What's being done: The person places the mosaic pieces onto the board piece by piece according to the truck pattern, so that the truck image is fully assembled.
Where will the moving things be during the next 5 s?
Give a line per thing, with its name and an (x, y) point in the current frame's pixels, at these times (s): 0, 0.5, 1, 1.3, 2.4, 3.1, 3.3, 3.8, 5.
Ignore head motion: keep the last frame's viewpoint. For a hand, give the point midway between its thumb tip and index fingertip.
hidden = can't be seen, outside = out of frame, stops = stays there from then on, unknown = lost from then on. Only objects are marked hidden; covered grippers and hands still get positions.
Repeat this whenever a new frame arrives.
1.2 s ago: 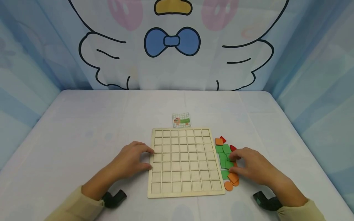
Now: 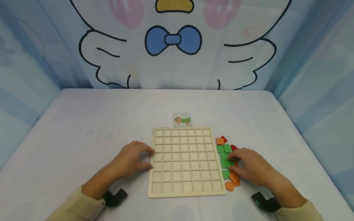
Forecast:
green square tile: (230, 164) (230, 164) (228, 162) (226, 161) (217, 163) (214, 165) stops
right hand: (228, 164) (228, 164) (225, 162) (224, 161) (214, 163) (212, 165) (212, 164) (217, 158) (229, 155)

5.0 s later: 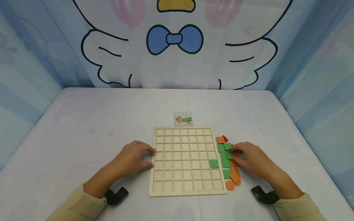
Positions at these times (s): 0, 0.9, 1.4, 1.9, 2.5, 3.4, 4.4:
green square tile: (230, 155) (228, 155) (223, 154) (215, 154) (212, 155) stops
right hand: (230, 154) (227, 155) (222, 153) (215, 153) stops

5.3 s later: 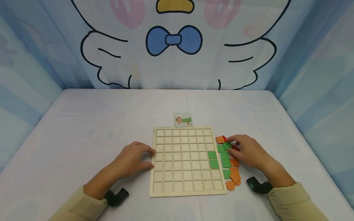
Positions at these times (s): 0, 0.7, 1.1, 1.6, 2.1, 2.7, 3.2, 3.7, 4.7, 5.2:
green square tile: (227, 145) (228, 147) (222, 149) (213, 156) (207, 161) (204, 163) stops
right hand: (227, 145) (227, 146) (222, 149) (213, 155) (208, 160) (205, 163) (205, 163) (206, 163) (215, 156) (220, 152)

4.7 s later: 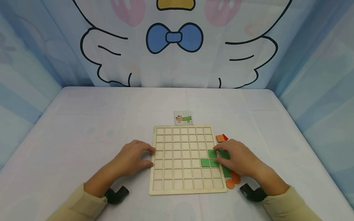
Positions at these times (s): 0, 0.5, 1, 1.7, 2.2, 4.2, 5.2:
green square tile: (225, 154) (225, 154) (225, 154) (225, 154) (225, 154) (219, 154) (200, 159)
right hand: (215, 155) (220, 151) (225, 151) (226, 153) (226, 152) (221, 155) (202, 158)

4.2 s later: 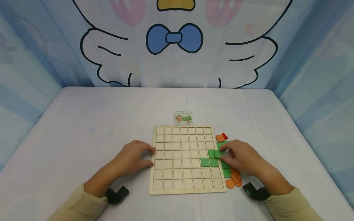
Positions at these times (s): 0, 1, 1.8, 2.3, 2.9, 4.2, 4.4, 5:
green square tile: (218, 154) (199, 159) (196, 161) stops
right hand: (220, 155) (202, 158) (198, 161) (198, 162) (198, 162) (222, 159) stops

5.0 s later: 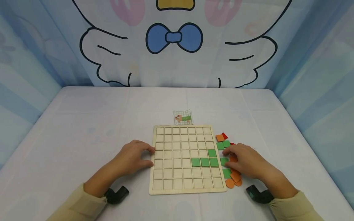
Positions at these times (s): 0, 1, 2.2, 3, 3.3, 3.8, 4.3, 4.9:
green square tile: (225, 161) (224, 161) (223, 158) (206, 158) (201, 160) (194, 161) (188, 161) (186, 162)
right hand: (223, 160) (224, 162) (222, 158) (207, 158) (202, 159) (195, 159) (190, 160) (188, 161)

